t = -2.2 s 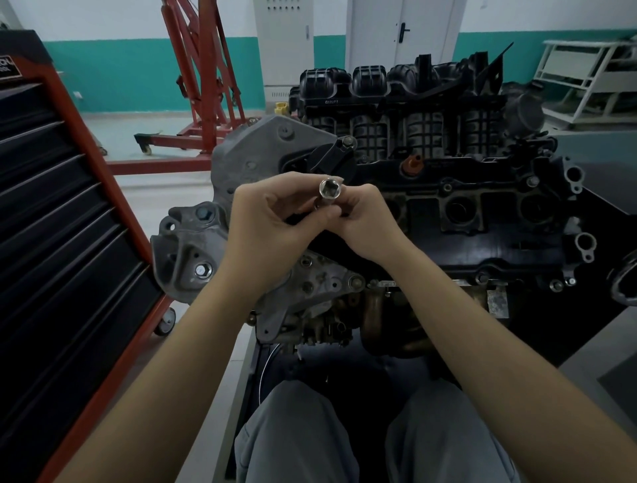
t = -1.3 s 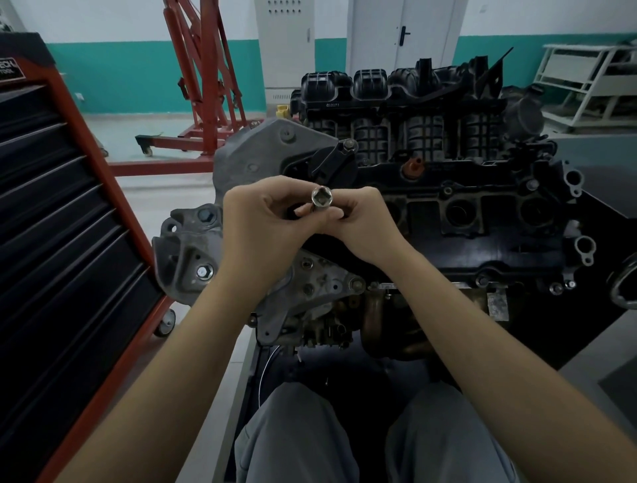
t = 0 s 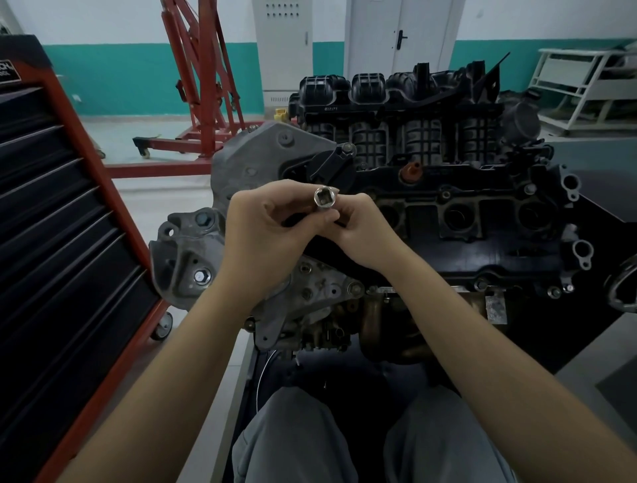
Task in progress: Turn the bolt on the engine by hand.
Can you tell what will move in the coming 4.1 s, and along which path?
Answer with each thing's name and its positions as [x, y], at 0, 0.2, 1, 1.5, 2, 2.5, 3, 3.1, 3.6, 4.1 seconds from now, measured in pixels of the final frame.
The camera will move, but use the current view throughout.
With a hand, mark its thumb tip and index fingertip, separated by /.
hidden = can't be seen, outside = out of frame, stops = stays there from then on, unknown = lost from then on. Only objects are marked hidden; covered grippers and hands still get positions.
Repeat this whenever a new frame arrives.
right hand: [306, 220]/[292, 202] [307, 220]/[298, 211] [306, 219]/[303, 213] [307, 219]/[298, 206] [305, 221]/[297, 207] [308, 219]/[300, 210] [307, 222]/[299, 205] [307, 222]/[295, 204] [309, 221]/[302, 207] [306, 220]/[300, 209]

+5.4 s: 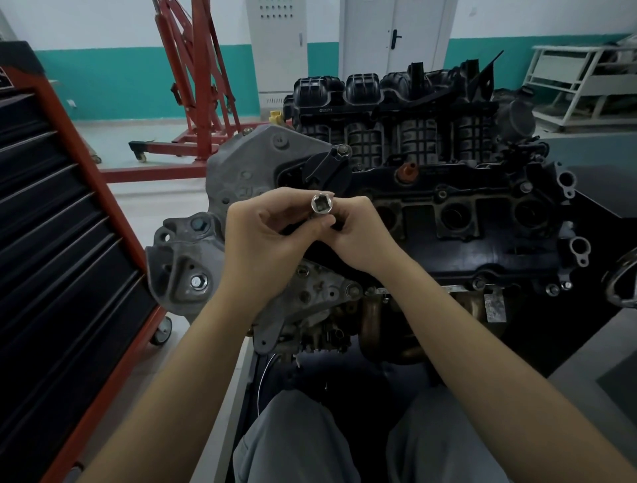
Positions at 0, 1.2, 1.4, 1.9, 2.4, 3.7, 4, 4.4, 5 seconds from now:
right hand: [304, 223]/[290, 204] [304, 222]/[295, 203] [303, 221]/[298, 209] [304, 221]/[297, 203] [305, 222]/[296, 201] [307, 223]/[302, 209] stops

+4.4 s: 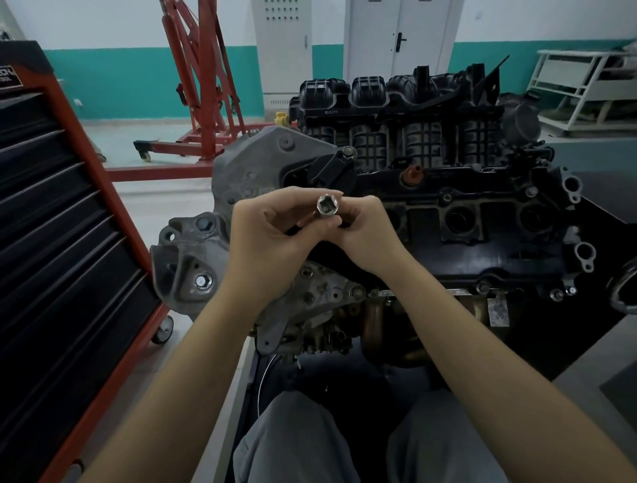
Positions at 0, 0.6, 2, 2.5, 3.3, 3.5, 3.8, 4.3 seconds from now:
left hand: [336, 221]/[336, 184] [339, 219]/[329, 198] [336, 222]/[335, 183] [342, 222]/[337, 193] [341, 219]/[336, 191] [334, 215]/[335, 179] [337, 213]/[334, 185] [335, 211]/[330, 181]

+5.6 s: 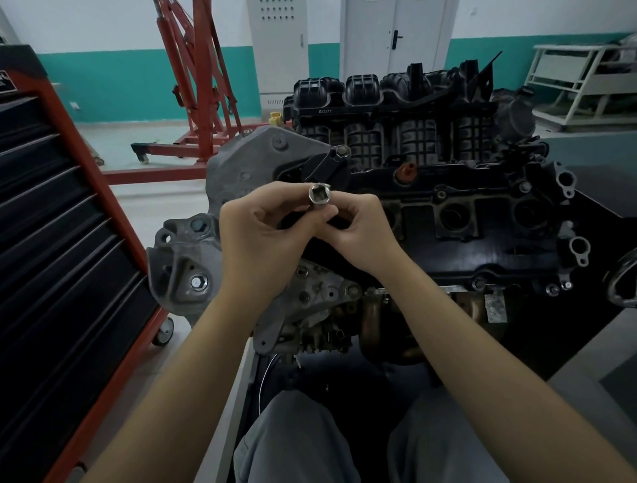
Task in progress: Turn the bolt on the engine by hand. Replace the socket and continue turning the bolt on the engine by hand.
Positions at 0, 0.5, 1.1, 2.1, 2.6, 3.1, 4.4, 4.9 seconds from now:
chrome socket extension bar: [320, 195] [319, 197] [318, 202] [319, 200] [416, 177] hidden hidden hidden
left hand: [330, 209]/[323, 181] [326, 215]/[324, 181] [335, 215]/[325, 188] [322, 212]/[326, 188] [426, 198]/[442, 173] unknown
right hand: [303, 220]/[298, 206] [306, 223]/[298, 208] [304, 223]/[301, 211] [301, 224]/[301, 211] [405, 218]/[383, 194] unknown

